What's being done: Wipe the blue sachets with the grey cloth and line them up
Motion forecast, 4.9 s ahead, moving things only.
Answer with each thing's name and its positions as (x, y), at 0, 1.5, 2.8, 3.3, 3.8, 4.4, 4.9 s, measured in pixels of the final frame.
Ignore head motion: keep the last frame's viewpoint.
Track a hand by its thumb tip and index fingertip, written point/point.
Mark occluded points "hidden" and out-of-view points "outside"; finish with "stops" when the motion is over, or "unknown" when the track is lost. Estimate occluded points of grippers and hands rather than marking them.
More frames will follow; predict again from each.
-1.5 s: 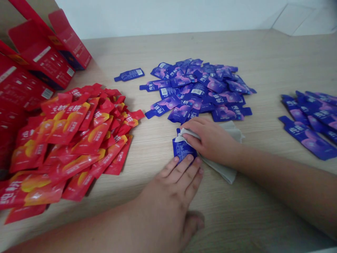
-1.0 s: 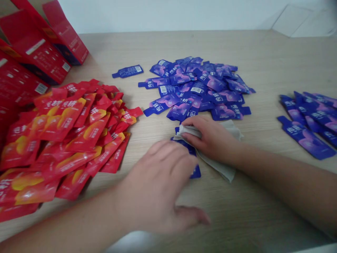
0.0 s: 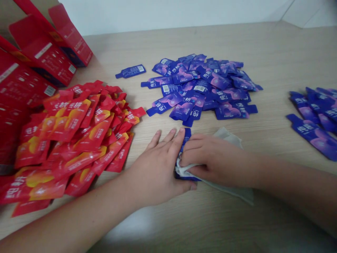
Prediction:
grey cloth: (225, 169) (227, 176) (227, 147) stops
blue sachet: (184, 158) (183, 155) (202, 140) outside (321, 96) hidden hidden
left hand: (193, 187)/(186, 131) (189, 179)/(183, 134) (191, 176)/(204, 146) (191, 185)/(204, 158) (191, 179)/(207, 160) (198, 166)/(204, 160) (200, 166)/(203, 158)
right hand: (189, 168)/(190, 175) (194, 168)/(189, 168) (195, 141)/(178, 126) outside/(336, 87) (297, 90)/(308, 70) (180, 62)/(182, 55) (174, 58)/(183, 60)

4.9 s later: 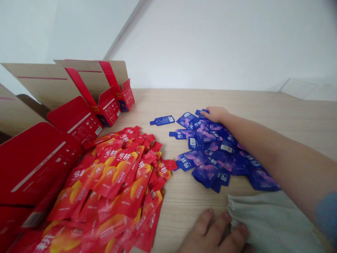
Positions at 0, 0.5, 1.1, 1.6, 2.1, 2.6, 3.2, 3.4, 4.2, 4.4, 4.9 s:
grey cloth: (274, 223) (274, 223) (274, 223) (274, 223) (305, 248) outside outside outside outside outside outside
blue sachet: (204, 115) (228, 100) (238, 126) (235, 222) outside (241, 236) (229, 245) (230, 245) (232, 242) (233, 242) (231, 237)
left hand: outside/(248, 242) outside/(251, 247) outside/(260, 252) (243, 231)/(232, 211) outside/(239, 238) outside/(238, 232) outside/(225, 203) outside/(228, 202) outside/(232, 201) outside/(229, 201) outside/(220, 193)
right hand: (200, 112)/(206, 113) (225, 95)/(226, 100) (244, 121)/(247, 126) (253, 224)/(238, 206) (256, 210)/(248, 190) (263, 205)/(253, 194) outside outside (240, 250)/(225, 237) (240, 247)/(229, 238) (238, 233)/(230, 215)

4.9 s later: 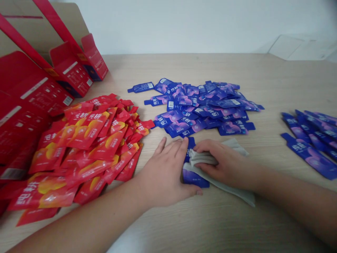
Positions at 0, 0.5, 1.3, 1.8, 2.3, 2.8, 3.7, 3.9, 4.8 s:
grey cloth: (226, 172) (227, 174) (227, 173) (229, 167) (231, 164) (233, 175) (229, 184) (228, 179) (227, 165)
left hand: (202, 195)/(189, 141) (200, 196)/(194, 146) (195, 187)/(192, 144) (195, 187)/(193, 144) (200, 191)/(192, 142) (199, 189)/(193, 143) (192, 185)/(192, 144) (194, 185)/(193, 143) (198, 183)/(191, 142)
right hand: (200, 164)/(195, 154) (197, 186)/(194, 186) (201, 171)/(196, 167) (196, 165)/(193, 164) (200, 151)/(197, 145) (200, 180)/(197, 182) (203, 186)/(198, 187) (197, 177)/(192, 176) (199, 159)/(195, 148)

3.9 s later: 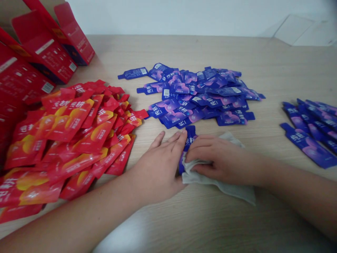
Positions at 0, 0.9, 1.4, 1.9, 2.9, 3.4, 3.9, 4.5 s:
grey cloth: (225, 171) (226, 156) (224, 168) (225, 154) (225, 153) (236, 163) (239, 166) (235, 188)
blue sachet: (187, 153) (191, 157) (189, 153) (192, 156) (193, 157) (198, 165) (197, 169) (195, 172)
left hand: (189, 177)/(189, 135) (193, 175)/(187, 133) (190, 178)/(189, 134) (193, 175)/(188, 134) (191, 181)/(198, 151) (190, 172)/(195, 157) (213, 224)/(204, 160) (205, 207)/(196, 142)
right hand: (193, 170)/(187, 168) (195, 151)/(192, 139) (201, 172)/(192, 173) (197, 143)/(189, 142) (201, 134)/(197, 130) (214, 135)/(212, 128) (218, 135)/(217, 129) (200, 176)/(191, 176)

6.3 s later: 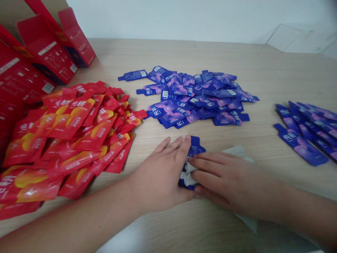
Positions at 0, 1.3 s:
blue sachet: (192, 165) (190, 158)
left hand: (200, 197)/(194, 143) (197, 190)/(193, 139)
right hand: (199, 186)/(197, 185) (196, 178)/(190, 182)

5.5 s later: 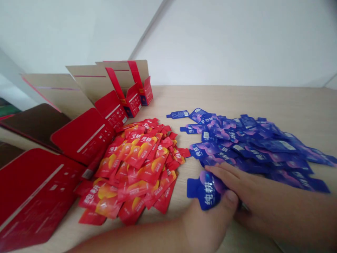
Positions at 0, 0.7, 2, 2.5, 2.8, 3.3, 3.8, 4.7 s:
blue sachet: (213, 190) (233, 207) (238, 223) (240, 221) (237, 222) (239, 225) (239, 226) (224, 201)
blue sachet with barcode: (179, 115) hidden (209, 124) stops
heap of blue sachets: (253, 148) (253, 148) (257, 144) (264, 145) (267, 142) (260, 145) (247, 138) (246, 136)
left hand: (238, 196)/(230, 167) (251, 217)/(256, 203) (255, 232)/(261, 210) (258, 236)/(257, 243) (256, 230)/(257, 241) (261, 236)/(255, 247) (260, 239)/(256, 238) (233, 203)/(213, 170)

